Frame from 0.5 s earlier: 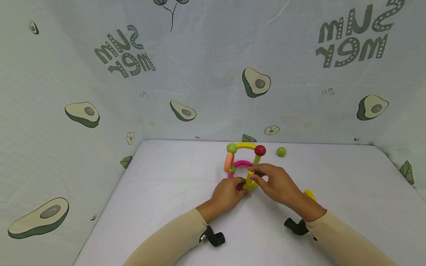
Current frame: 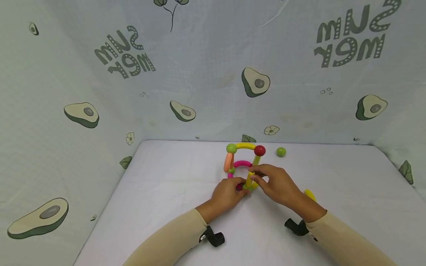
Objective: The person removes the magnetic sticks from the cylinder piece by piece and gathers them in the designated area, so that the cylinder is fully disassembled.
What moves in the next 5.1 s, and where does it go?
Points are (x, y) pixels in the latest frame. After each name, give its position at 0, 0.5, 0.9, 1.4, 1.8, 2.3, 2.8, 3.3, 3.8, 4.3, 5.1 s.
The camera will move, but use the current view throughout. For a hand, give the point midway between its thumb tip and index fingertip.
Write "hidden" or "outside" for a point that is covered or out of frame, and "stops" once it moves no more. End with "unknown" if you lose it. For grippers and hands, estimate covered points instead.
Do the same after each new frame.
long straight yellow stick: (250, 180) (252, 177) (262, 175) (272, 176) (280, 178) (294, 182) (308, 186) (321, 191) (334, 194) (338, 202) (338, 203)
right hand: (260, 176) (265, 173) (279, 177) (292, 182) (300, 182) (314, 185) (329, 190) (343, 194) (355, 196) (359, 204) (359, 206)

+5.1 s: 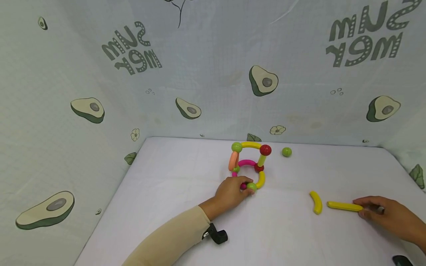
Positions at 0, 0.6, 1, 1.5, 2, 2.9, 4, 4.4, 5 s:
curved peach stick: (233, 161) (233, 161) (233, 161) (233, 161) (233, 161) (234, 163) (245, 172) (249, 174) (251, 175)
curved yellow stick: (252, 145) (252, 145) (252, 145) (252, 145) (251, 145) (250, 145) (244, 147) stops
green magnetic ball: (237, 147) (237, 147) (237, 147) (237, 147) (236, 147) (236, 149) (238, 158) (240, 162) (242, 164)
left hand: (262, 189) (263, 188) (258, 200) (237, 183) (239, 172) (239, 173) (241, 183) (243, 188) (244, 167)
right hand: (367, 210) (345, 196) (314, 190) (288, 187) (269, 184) (264, 184) (274, 182) (275, 181) (262, 176)

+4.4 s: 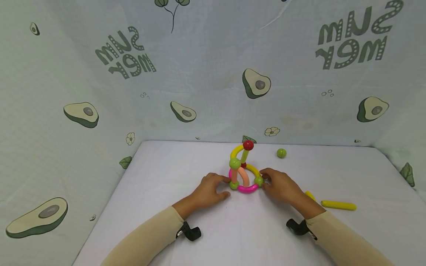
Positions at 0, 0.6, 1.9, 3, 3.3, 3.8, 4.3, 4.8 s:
curved peach stick: (244, 175) (246, 176) (246, 178) (253, 179) (263, 182) (274, 188) (284, 192) (293, 195)
left hand: (238, 189) (239, 169) (249, 169) stops
right hand: (270, 182) (257, 177) (249, 182) (256, 183) (267, 186) (280, 191) (289, 194) (297, 197)

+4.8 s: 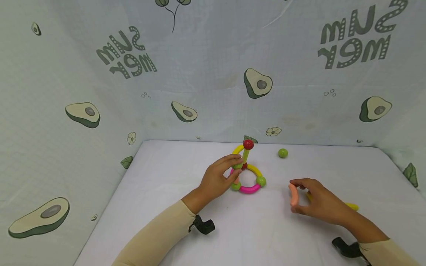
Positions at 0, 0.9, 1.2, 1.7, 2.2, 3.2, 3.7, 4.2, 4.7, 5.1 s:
curved peach stick: (294, 195) (304, 201) (305, 202) (307, 203) (307, 202) hidden hidden (306, 206) stops
green magnetic ball: (238, 165) (238, 165) (238, 165) (238, 165) (238, 165) (238, 165) (238, 165) (237, 165) (242, 169) (244, 170)
right hand: (299, 197) (309, 203) (310, 204) (311, 206) (311, 206) (291, 193) (276, 192) (273, 192) (273, 187) (271, 183)

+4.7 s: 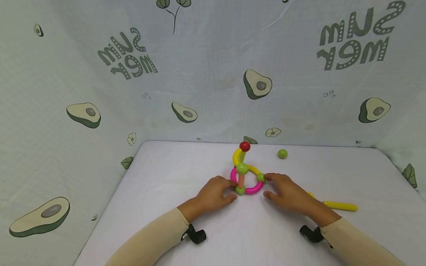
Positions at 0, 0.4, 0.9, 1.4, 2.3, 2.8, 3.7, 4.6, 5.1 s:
curved yellow stick: (236, 155) (235, 157) (235, 157) (236, 158) (235, 158) (233, 158) (210, 172) (191, 181) (183, 185)
left hand: (245, 193) (246, 195) (238, 173) (245, 165) (247, 168) (245, 167) (221, 173) (200, 183) (192, 186)
right hand: (272, 188) (270, 183) (262, 158) (251, 156) stops

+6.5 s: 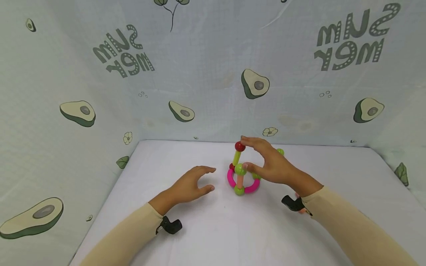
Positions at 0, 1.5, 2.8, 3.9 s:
green magnetic ball: (240, 169) (239, 172) (248, 164) (281, 150)
left hand: (222, 181) (249, 187) stops
right hand: (250, 155) (246, 176) (256, 167) (290, 150)

